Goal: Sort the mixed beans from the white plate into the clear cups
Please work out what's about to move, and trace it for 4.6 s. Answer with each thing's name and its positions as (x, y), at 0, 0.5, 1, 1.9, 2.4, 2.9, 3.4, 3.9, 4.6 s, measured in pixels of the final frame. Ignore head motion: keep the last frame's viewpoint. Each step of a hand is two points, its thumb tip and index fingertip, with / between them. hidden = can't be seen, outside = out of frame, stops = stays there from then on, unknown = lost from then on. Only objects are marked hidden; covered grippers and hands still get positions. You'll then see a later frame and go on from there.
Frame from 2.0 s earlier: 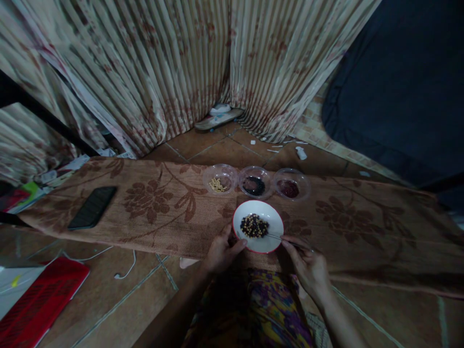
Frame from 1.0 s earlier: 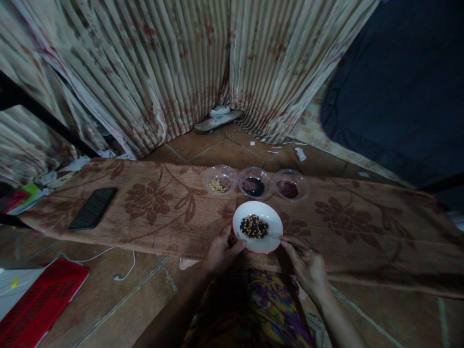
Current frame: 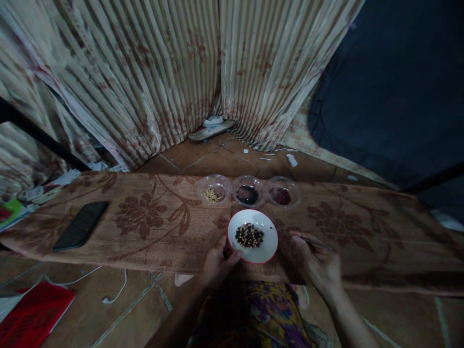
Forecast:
metal tweezers: (299, 238) (312, 205) (297, 249) (285, 244) stops
right hand: (296, 237)/(291, 235) (308, 204)/(304, 203) (290, 248)/(287, 245) (281, 244)/(277, 242) stops

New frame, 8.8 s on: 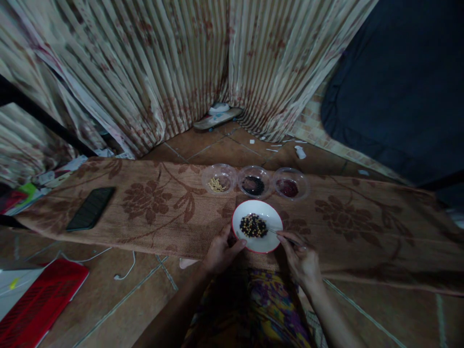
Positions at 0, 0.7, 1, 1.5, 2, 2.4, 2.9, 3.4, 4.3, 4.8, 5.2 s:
metal tweezers: (284, 238) (283, 238) (290, 237) (285, 236) (281, 236) (284, 237) (287, 239) (288, 239) (291, 239) (316, 207) (316, 202)
right hand: (281, 237)/(275, 235) (279, 237)/(275, 236) (285, 236)/(280, 234) (280, 235)/(275, 234) (278, 235)/(273, 234) (281, 236)/(276, 235) (283, 238)/(278, 236) (283, 238)/(278, 235) (285, 237)/(281, 236) (310, 205)/(306, 205) (313, 201)/(309, 200)

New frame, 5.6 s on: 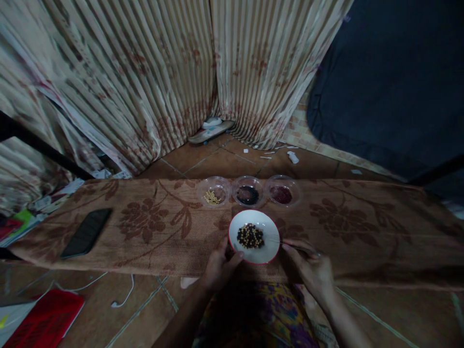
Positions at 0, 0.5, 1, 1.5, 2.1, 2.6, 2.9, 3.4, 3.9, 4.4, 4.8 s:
metal tweezers: (293, 247) (284, 256) (269, 234) (279, 239) (276, 230) (275, 240) (261, 250) (279, 247) (290, 249) (291, 254) (288, 253)
right hand: (285, 245)/(284, 244) (278, 256)/(275, 253) (261, 237)/(258, 235) (272, 240)/(270, 238) (269, 232)/(265, 229) (268, 241)/(263, 239) (258, 249)/(251, 249) (271, 247)/(268, 246) (286, 249)/(284, 246) (286, 254)/(282, 252) (283, 253)/(280, 248)

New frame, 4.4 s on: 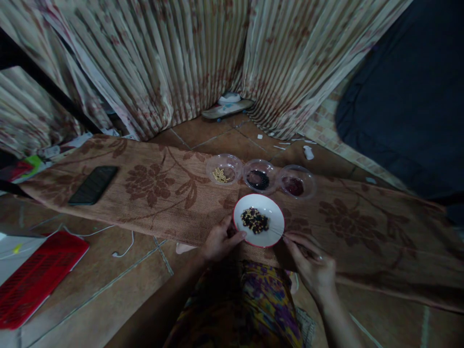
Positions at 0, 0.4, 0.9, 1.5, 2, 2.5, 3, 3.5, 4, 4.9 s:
metal tweezers: (294, 243) (291, 241) (290, 241) (331, 210) (328, 211) (292, 241) (288, 241) stops
right hand: (289, 242)/(285, 239) (285, 240)/(282, 235) (285, 239)/(283, 236) (318, 205)/(316, 205) (322, 207)/(320, 207) (286, 240)/(284, 237) (283, 241)/(280, 239) stops

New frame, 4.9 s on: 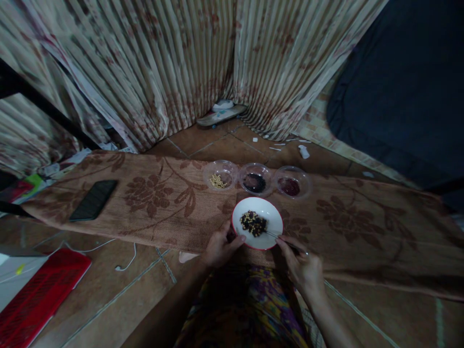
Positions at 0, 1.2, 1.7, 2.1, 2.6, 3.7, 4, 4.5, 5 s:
metal tweezers: (286, 243) (320, 206) (290, 230) (288, 231) (288, 233) (266, 242) (269, 223) (267, 232) (279, 224)
right hand: (280, 242)/(278, 240) (311, 203)/(310, 204) (284, 230)/(282, 228) (282, 231)/(280, 229) (282, 231)/(280, 228) (260, 240)/(253, 237) (262, 223)/(257, 221) (260, 232)/(255, 231) (272, 223)/(269, 221)

